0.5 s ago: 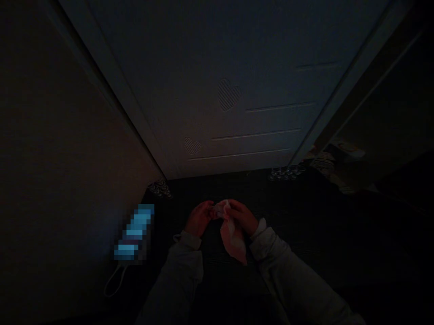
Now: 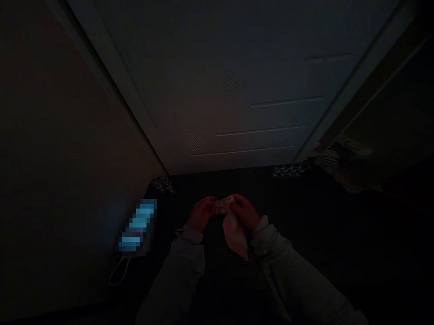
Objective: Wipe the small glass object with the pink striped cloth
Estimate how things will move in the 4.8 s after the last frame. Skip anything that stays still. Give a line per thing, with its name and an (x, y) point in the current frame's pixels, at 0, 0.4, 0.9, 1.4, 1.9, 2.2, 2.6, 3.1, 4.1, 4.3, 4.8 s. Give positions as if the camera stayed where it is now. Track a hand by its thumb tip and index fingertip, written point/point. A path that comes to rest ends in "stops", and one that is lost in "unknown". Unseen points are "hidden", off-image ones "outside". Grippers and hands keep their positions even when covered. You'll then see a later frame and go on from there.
pink striped cloth: (234, 229) (242, 209) (234, 219) (233, 217) (236, 207) (236, 207) (236, 209) (235, 210) (236, 207) stops
right hand: (229, 203)/(226, 200) (247, 191)/(244, 187) (228, 203)/(224, 195) (228, 203)/(227, 200) (229, 202)/(226, 197) (229, 203)/(225, 201) (230, 201)/(228, 201) (230, 204)/(228, 205) (227, 207)/(224, 206) (227, 209)/(225, 209) (228, 207)/(226, 203)

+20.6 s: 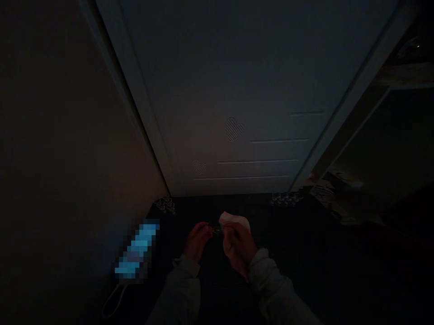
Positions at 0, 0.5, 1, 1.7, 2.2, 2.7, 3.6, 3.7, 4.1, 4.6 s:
left hand: (208, 228)/(207, 224) (206, 227)/(207, 224) (216, 229)/(215, 225) (217, 230)/(216, 227) (217, 229)/(215, 226) (216, 229)/(214, 226) (218, 229)/(218, 230) stops
right hand: (230, 230)/(224, 226) (231, 231)/(229, 231) (233, 229)/(232, 229) (242, 226)/(243, 224) (236, 229)/(239, 225) (233, 232)/(229, 228) (230, 233)/(230, 235) (231, 233)/(229, 232) (227, 230)/(225, 223) (227, 233)/(226, 227)

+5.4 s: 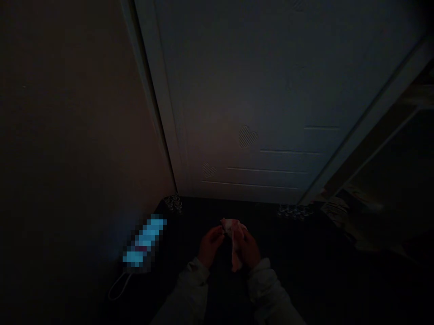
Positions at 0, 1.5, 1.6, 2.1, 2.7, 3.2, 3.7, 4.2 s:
left hand: (224, 237)/(223, 228) (231, 246)/(227, 237) (231, 246)/(227, 237) (230, 246)/(227, 237) (229, 245)/(225, 236) (228, 242)/(225, 234) (226, 238)/(225, 232) (227, 241)/(224, 230)

